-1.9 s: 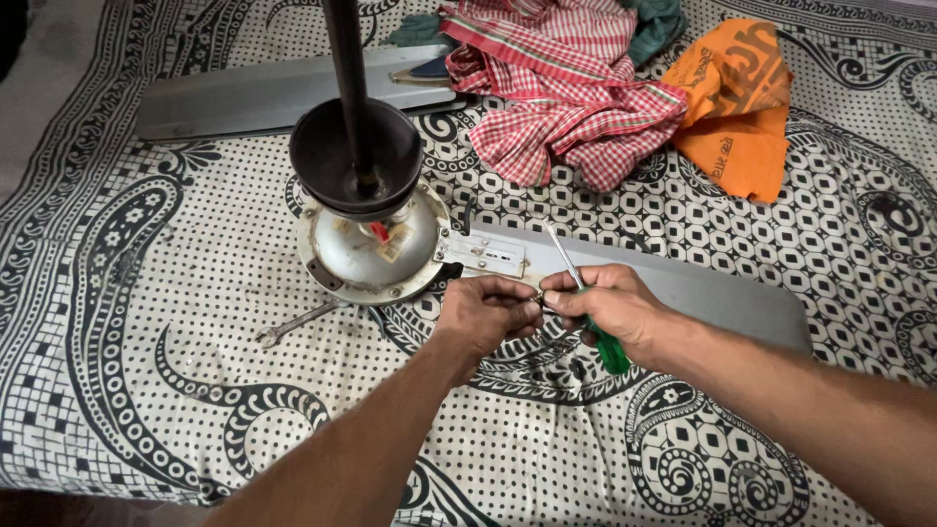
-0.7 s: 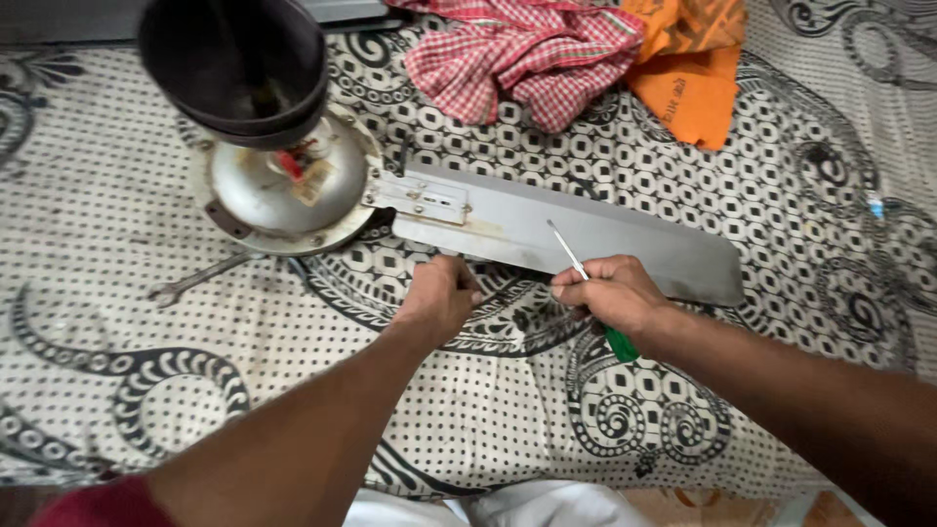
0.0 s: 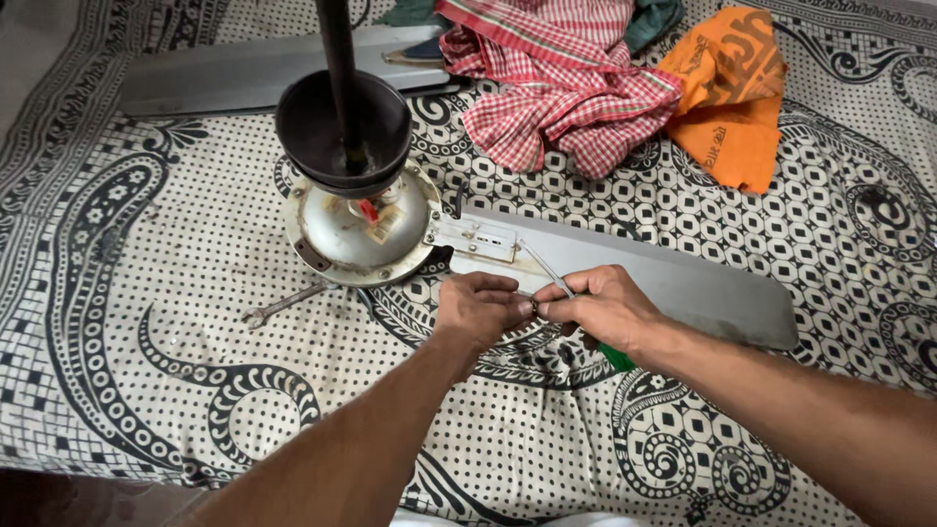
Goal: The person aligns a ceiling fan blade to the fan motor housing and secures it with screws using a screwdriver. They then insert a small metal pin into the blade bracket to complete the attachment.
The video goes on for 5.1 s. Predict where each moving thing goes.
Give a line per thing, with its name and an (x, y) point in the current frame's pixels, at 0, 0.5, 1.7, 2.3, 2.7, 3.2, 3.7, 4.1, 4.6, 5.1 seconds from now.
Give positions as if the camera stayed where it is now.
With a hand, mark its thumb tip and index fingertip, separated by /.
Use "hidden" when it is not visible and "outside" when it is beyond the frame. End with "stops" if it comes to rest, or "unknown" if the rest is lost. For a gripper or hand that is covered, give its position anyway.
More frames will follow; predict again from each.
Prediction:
green-handled screwdriver: (578, 307) (562, 319) (524, 366) (518, 394) hidden hidden hidden hidden hidden hidden
grey fan blade with metal bracket: (278, 70) (278, 70) (278, 70) (278, 70) (278, 70) (278, 70) (278, 70) (278, 70) (278, 70) (305, 58)
small metal screw: (533, 303) (500, 323) hidden hidden hidden hidden hidden hidden hidden hidden
left hand: (527, 307)/(518, 287) (492, 325)/(492, 313) (382, 341)/(375, 343) (309, 392)/(323, 357) (230, 289)/(190, 223) (21, 32)/outside (86, 63)/outside (150, 128)/(143, 80) (225, 124)/(220, 102) (229, 113)/(222, 127)
right hand: (544, 314)/(539, 305) (539, 322)/(524, 298) (527, 366)/(523, 342) (443, 363)/(434, 327) (265, 290)/(252, 227) (93, 50)/outside (186, 120)/(201, 9) (270, 138)/(284, 82) (321, 119)/(359, 114) (385, 109)/(378, 121)

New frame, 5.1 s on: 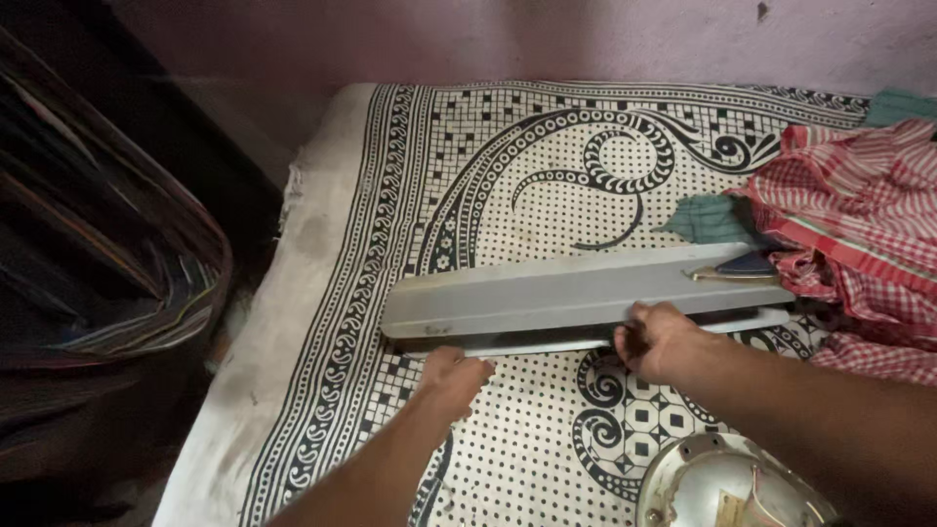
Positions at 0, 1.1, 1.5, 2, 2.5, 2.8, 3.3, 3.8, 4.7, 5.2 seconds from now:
grey fan blade with metal bracket: (586, 294) outside outside outside hidden hidden hidden outside outside outside
left hand: (488, 366)/(461, 358) outside outside outside unknown
right hand: (637, 306)/(626, 318) outside/(601, 489) outside outside outside outside outside outside outside outside

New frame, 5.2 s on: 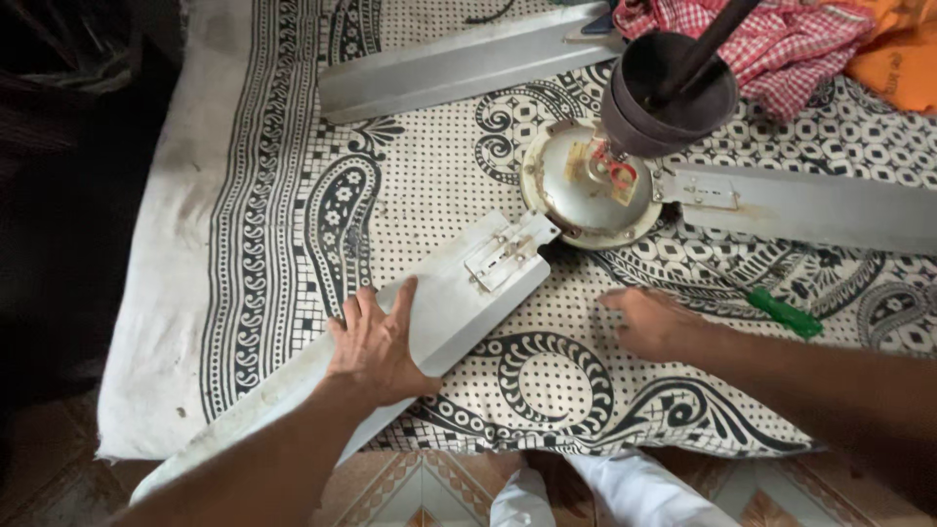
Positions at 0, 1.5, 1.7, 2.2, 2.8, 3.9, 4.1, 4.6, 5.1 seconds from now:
grey fan blade with metal bracket: (359, 366) (391, 373) (391, 380) (413, 389) (410, 398) stops
small metal screw: hidden (598, 230) (594, 225) (572, 226) (569, 227) stops
left hand: (435, 393)/(405, 278) (466, 394)/(422, 285) (468, 396)/(427, 287) (486, 401)/(436, 298) stops
right hand: (624, 334)/(604, 299) (610, 234)/(607, 233) (603, 227)/(602, 227) (582, 234)/(580, 225) (579, 234)/(577, 227) (568, 232)/(570, 226) (568, 232)/(570, 225) (565, 230)/(576, 225) (569, 236)/(579, 232)

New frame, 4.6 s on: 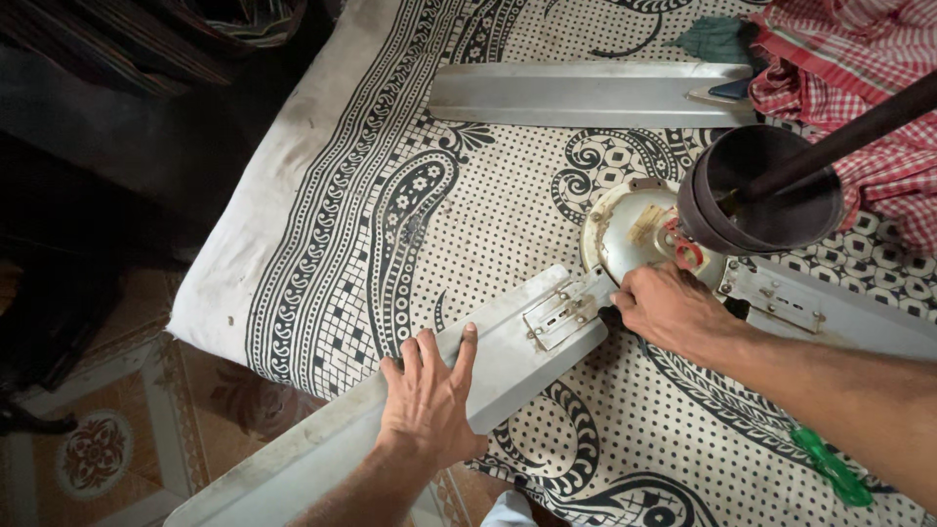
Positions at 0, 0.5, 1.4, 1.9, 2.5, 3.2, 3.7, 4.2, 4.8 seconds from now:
right hand: (618, 300)/(633, 298) (621, 309)/(634, 307) (610, 294)/(646, 315) (616, 289)/(641, 305) (616, 298)/(647, 311) (626, 301)/(640, 322) (620, 297)/(641, 291) (618, 307)/(646, 293) (618, 301)/(649, 299)

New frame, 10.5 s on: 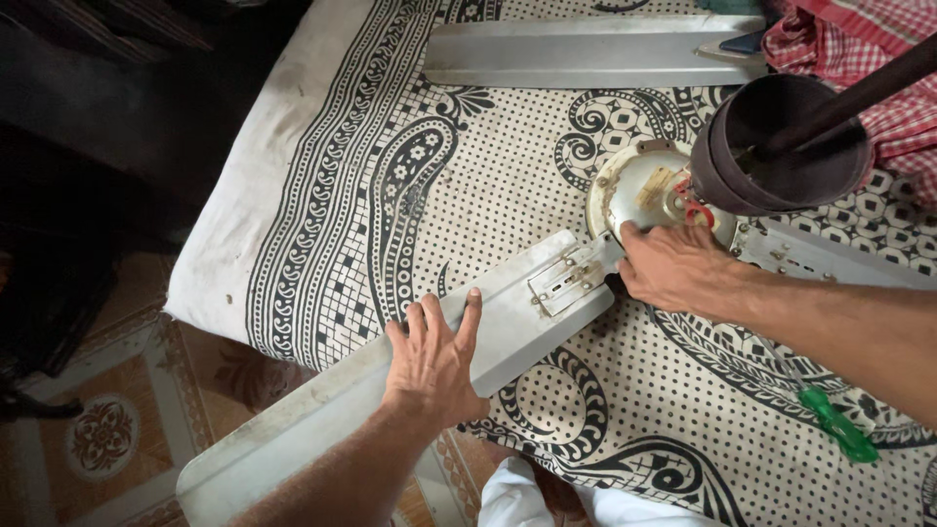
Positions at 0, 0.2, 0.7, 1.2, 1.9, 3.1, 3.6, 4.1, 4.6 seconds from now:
grey fan blade with metal bracket: (403, 375) (401, 375) (395, 377) (398, 376) (401, 380) (393, 378) (523, 350) stops
left hand: (478, 412)/(468, 289) (477, 413)/(467, 289) (475, 417)/(465, 294) (474, 415)/(467, 291) (475, 413)/(468, 292) (468, 396)/(466, 283) (470, 380)/(473, 275) (527, 357)/(514, 246) (618, 354)/(592, 210)
right hand: (630, 263)/(651, 254) (641, 263)/(645, 249) (632, 273)/(641, 249) (634, 276)/(642, 268) (640, 278)/(654, 287) (634, 275)/(654, 270) (681, 299)/(696, 228) (705, 349)/(720, 268) (735, 365)/(758, 250)

